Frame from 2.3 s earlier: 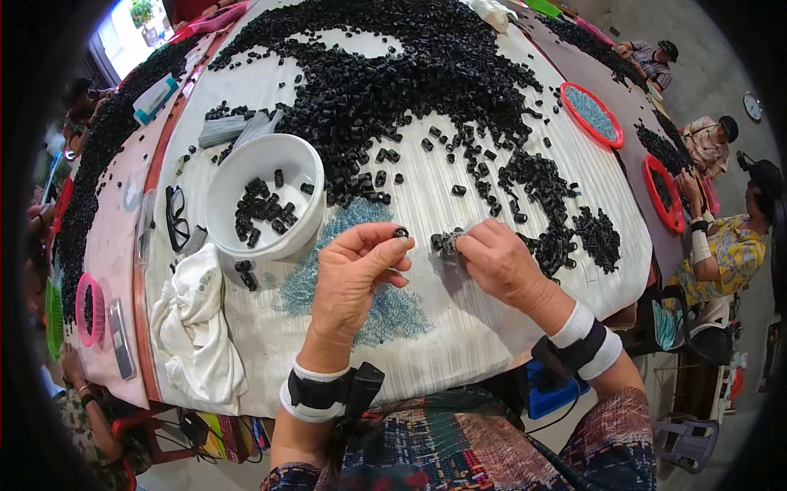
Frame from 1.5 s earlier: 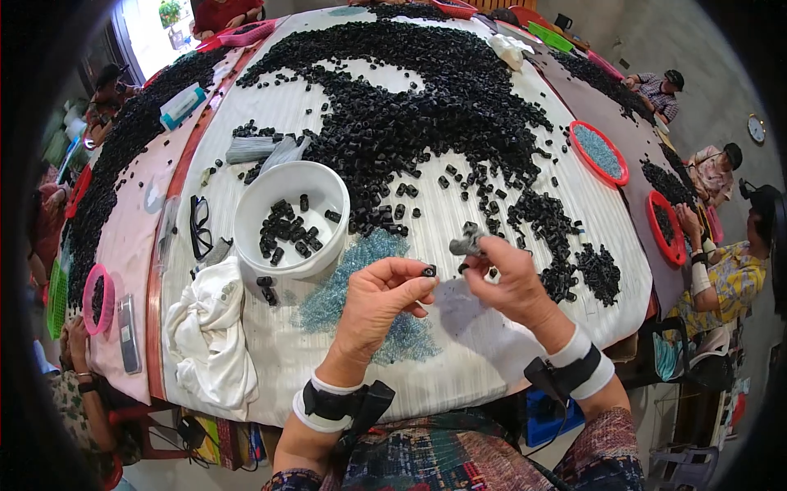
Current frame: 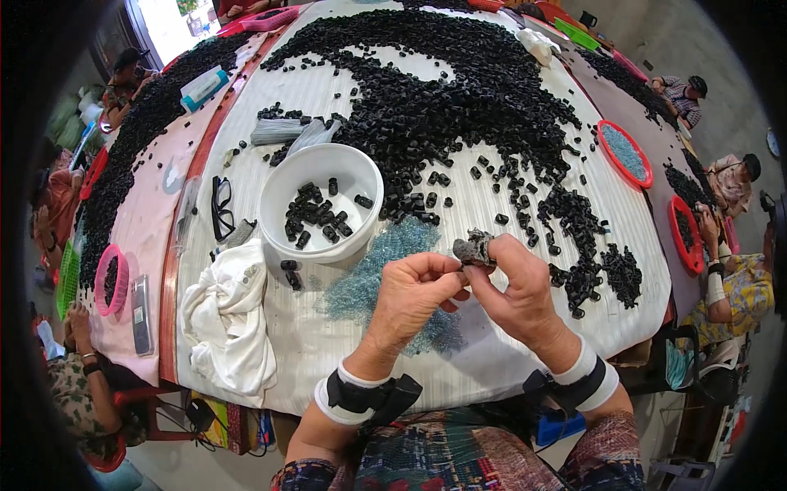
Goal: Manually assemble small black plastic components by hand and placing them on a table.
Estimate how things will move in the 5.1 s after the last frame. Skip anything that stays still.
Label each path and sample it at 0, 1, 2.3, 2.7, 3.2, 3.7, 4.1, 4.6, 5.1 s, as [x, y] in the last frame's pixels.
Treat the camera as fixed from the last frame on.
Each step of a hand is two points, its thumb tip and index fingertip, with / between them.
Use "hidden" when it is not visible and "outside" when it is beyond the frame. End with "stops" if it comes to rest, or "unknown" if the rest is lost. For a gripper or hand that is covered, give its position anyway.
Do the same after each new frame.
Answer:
small black plastic cap: [462, 270] [466, 278] [467, 292] [466, 300] [476, 300] [476, 287] [474, 282] [473, 277] [472, 271]
left hand: [462, 272]/[461, 268] [461, 283]/[462, 283] [463, 291]/[462, 292] [460, 299]/[460, 299] [470, 300]/[470, 299] [471, 290]/[472, 287] [469, 289]/[469, 285] [470, 286]/[470, 279] [467, 277]/[467, 268]
right hand: [477, 267]/[484, 255] [456, 299]/[474, 277] [463, 304]/[479, 293] [464, 309]/[480, 302] [471, 309]/[490, 305] [470, 297]/[489, 293] [484, 285]/[488, 283] [486, 275]/[490, 263] [477, 292]/[491, 256]

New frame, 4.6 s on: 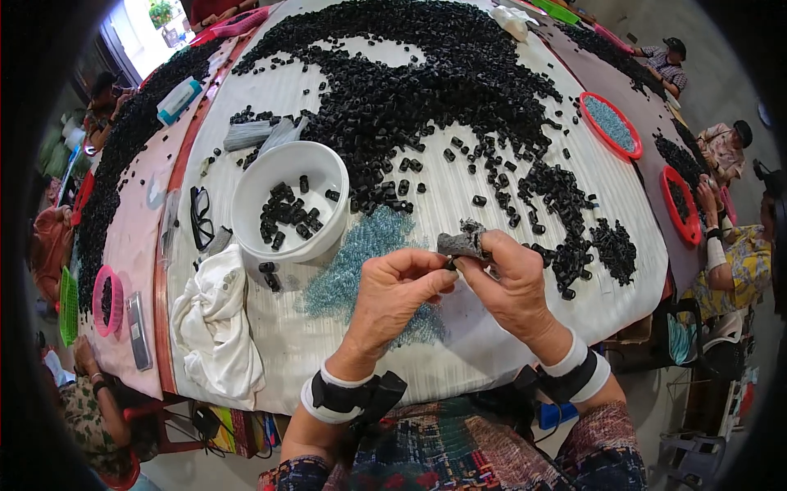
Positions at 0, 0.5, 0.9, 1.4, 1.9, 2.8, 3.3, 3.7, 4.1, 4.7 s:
small black plastic cap: [450, 264] [449, 258] [454, 270] [458, 273] [456, 278] [450, 273] [456, 265] [457, 266] [434, 278] [460, 275]
right hand: [464, 261]/[467, 248] [456, 279]/[467, 241] [450, 285]/[464, 268] [456, 282]/[471, 267] [450, 286]/[469, 275] [446, 278]/[463, 269] [477, 276]/[480, 244] [470, 269]/[471, 254] [460, 275]/[452, 259] [485, 267]/[490, 249]

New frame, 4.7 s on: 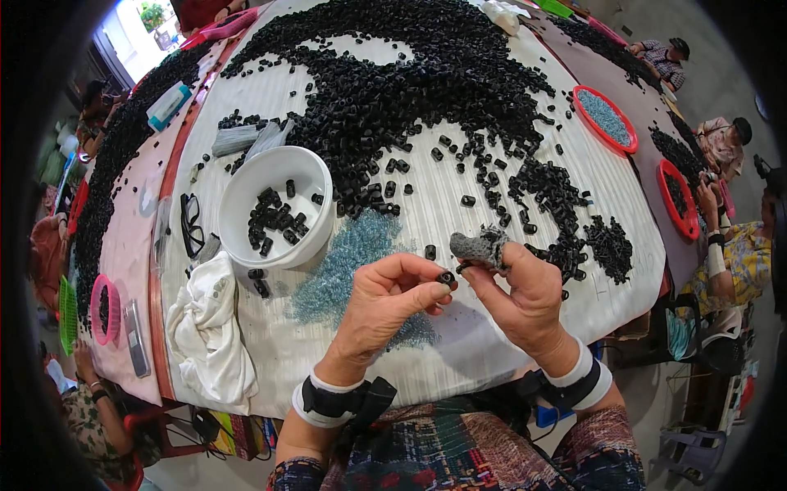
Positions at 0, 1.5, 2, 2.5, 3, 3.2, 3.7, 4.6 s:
small black plastic cap: [446, 280] [439, 271] [441, 273] [441, 287] [445, 281] [445, 284] [443, 273] [432, 269]
left hand: [442, 287]/[443, 274] [440, 275]/[439, 268] [440, 277]/[441, 272] [433, 276]/[436, 278] [436, 277]/[439, 278] [434, 272]/[439, 280] [429, 262]/[438, 270] [420, 254]/[432, 268]
right hand: [472, 271]/[476, 253] [456, 271]/[459, 257] [458, 278]/[456, 260] [433, 296]/[449, 271] [441, 291]/[460, 276] [444, 291]/[463, 278] [449, 284]/[465, 284] [442, 281]/[458, 277]

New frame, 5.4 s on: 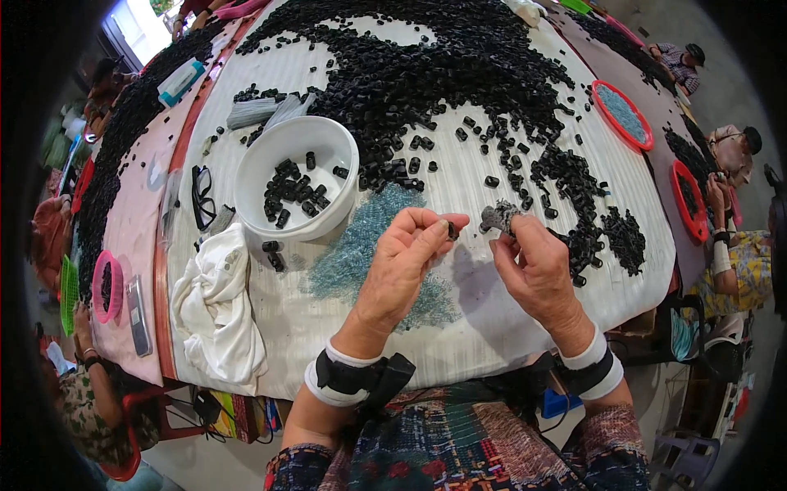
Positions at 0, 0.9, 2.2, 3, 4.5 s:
small black plastic cap: [451, 230] [425, 211] [464, 248] stops
left hand: [436, 221]/[441, 220] [417, 212]/[425, 200] [465, 255]/[465, 243] stops
right hand: [500, 244]/[506, 227] [481, 281]/[474, 271] [484, 248]/[488, 234] [485, 243]/[492, 233] [490, 248]/[494, 242]

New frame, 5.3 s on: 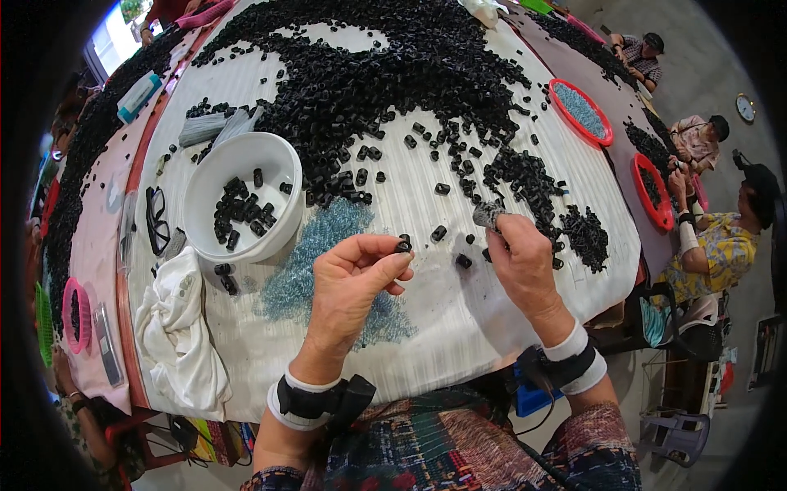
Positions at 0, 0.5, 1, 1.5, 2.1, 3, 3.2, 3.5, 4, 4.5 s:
small black plastic cap: [403, 248] [406, 249] [409, 251] [413, 255] [412, 253] [410, 258] [412, 264] [412, 267] [418, 276] [351, 217]
right hand: [494, 234]/[498, 226] [483, 236]/[490, 231] [465, 246]/[468, 240] [430, 248]/[435, 227] [429, 247]/[437, 238] [418, 274]/[428, 248] [404, 284]/[420, 253] [411, 280]/[429, 267] [414, 285]/[432, 279] [466, 223]/[468, 192]

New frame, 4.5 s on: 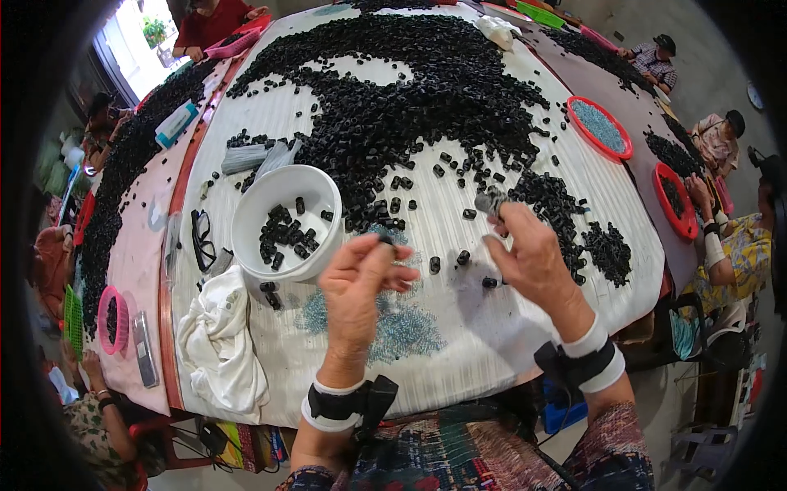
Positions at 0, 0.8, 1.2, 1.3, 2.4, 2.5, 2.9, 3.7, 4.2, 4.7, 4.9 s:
small black plastic cap: [386, 242] [397, 253] [402, 258] [398, 252] [397, 254] [397, 255] [402, 257] [399, 254] [406, 256] [397, 253] [388, 249]
left hand: [381, 249]/[388, 243] [396, 255]/[400, 253] [399, 257]/[403, 253] [393, 254]/[398, 248] unknown
right hand: [490, 245]/[491, 216] [455, 276]/[448, 258] [507, 227]/[497, 206] [519, 216]/[510, 199] [521, 212]/[519, 203] [515, 211]/[514, 202] [500, 211]/[498, 199] [542, 211]/[541, 194] [606, 228]/[607, 218] [501, 246]/[496, 238] [480, 249]/[480, 241]

